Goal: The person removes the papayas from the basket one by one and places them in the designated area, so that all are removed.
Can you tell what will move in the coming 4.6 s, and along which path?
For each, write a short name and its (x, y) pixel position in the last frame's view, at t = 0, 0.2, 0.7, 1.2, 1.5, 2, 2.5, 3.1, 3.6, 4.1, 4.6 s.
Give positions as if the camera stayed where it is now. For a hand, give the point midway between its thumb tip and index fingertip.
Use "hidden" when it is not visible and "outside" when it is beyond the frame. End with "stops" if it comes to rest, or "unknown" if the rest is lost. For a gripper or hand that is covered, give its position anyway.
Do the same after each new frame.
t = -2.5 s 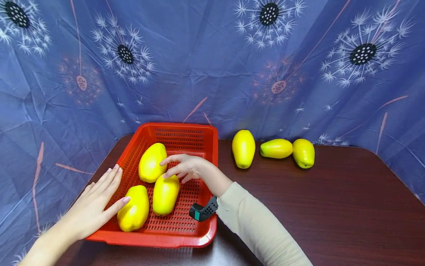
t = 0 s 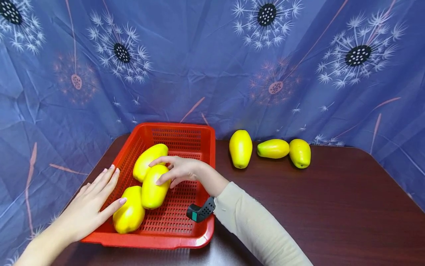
yellow papaya: (155, 187) (154, 187) (153, 186) (153, 185) (149, 178) (157, 162) (185, 155) (223, 167) (237, 179) (246, 190) (246, 189)
right hand: (156, 175) (156, 173) (155, 173) (155, 170) (152, 164) (162, 146) (192, 140) (229, 153) (243, 166) (249, 178) (249, 177)

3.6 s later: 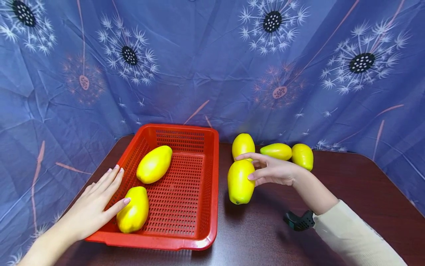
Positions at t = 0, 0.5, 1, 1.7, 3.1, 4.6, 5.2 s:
yellow papaya: (241, 182) (249, 193) stops
right hand: (246, 169) (252, 181) (251, 180) (251, 179) (251, 178) (223, 133) (195, 127)

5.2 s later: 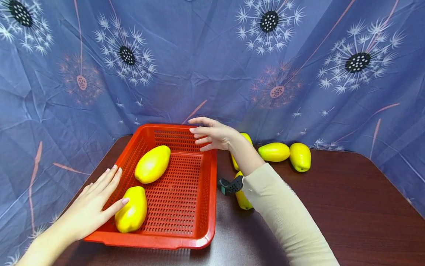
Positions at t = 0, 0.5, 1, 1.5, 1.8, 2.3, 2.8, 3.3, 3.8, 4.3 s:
yellow papaya: (153, 164) (153, 164) (153, 164) (150, 166) (150, 165) (150, 167) (149, 166) (146, 153) (164, 130) (193, 130)
right hand: (193, 127) (172, 133) (159, 144) (153, 154) (151, 154) (149, 156) (147, 156) (146, 142) (168, 119) (200, 117)

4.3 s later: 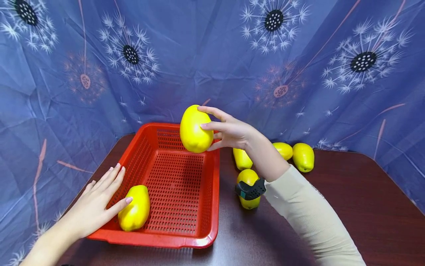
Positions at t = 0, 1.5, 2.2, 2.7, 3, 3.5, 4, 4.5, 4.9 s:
yellow papaya: (197, 129) (273, 159) (282, 177) (280, 186) stops
right hand: (204, 116) (282, 150) (291, 169) (287, 179) (286, 181) (286, 181) stops

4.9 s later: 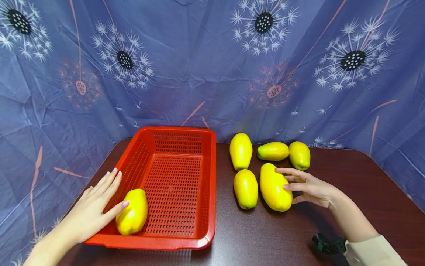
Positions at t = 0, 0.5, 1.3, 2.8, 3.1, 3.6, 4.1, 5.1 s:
right hand: (284, 178) (290, 170) (257, 141) (140, 179) (136, 191) (133, 201) (129, 206) (127, 207)

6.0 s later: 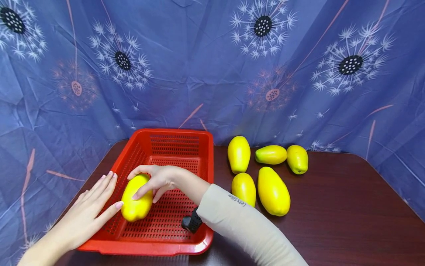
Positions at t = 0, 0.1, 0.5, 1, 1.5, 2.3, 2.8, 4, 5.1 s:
yellow papaya: (137, 198) (138, 196) (141, 191) (141, 184) (141, 183) (165, 169) (196, 160) (276, 155) hidden
right hand: (134, 190) (135, 188) (140, 182) (141, 174) (140, 172) (166, 158) (198, 148) (284, 143) unknown

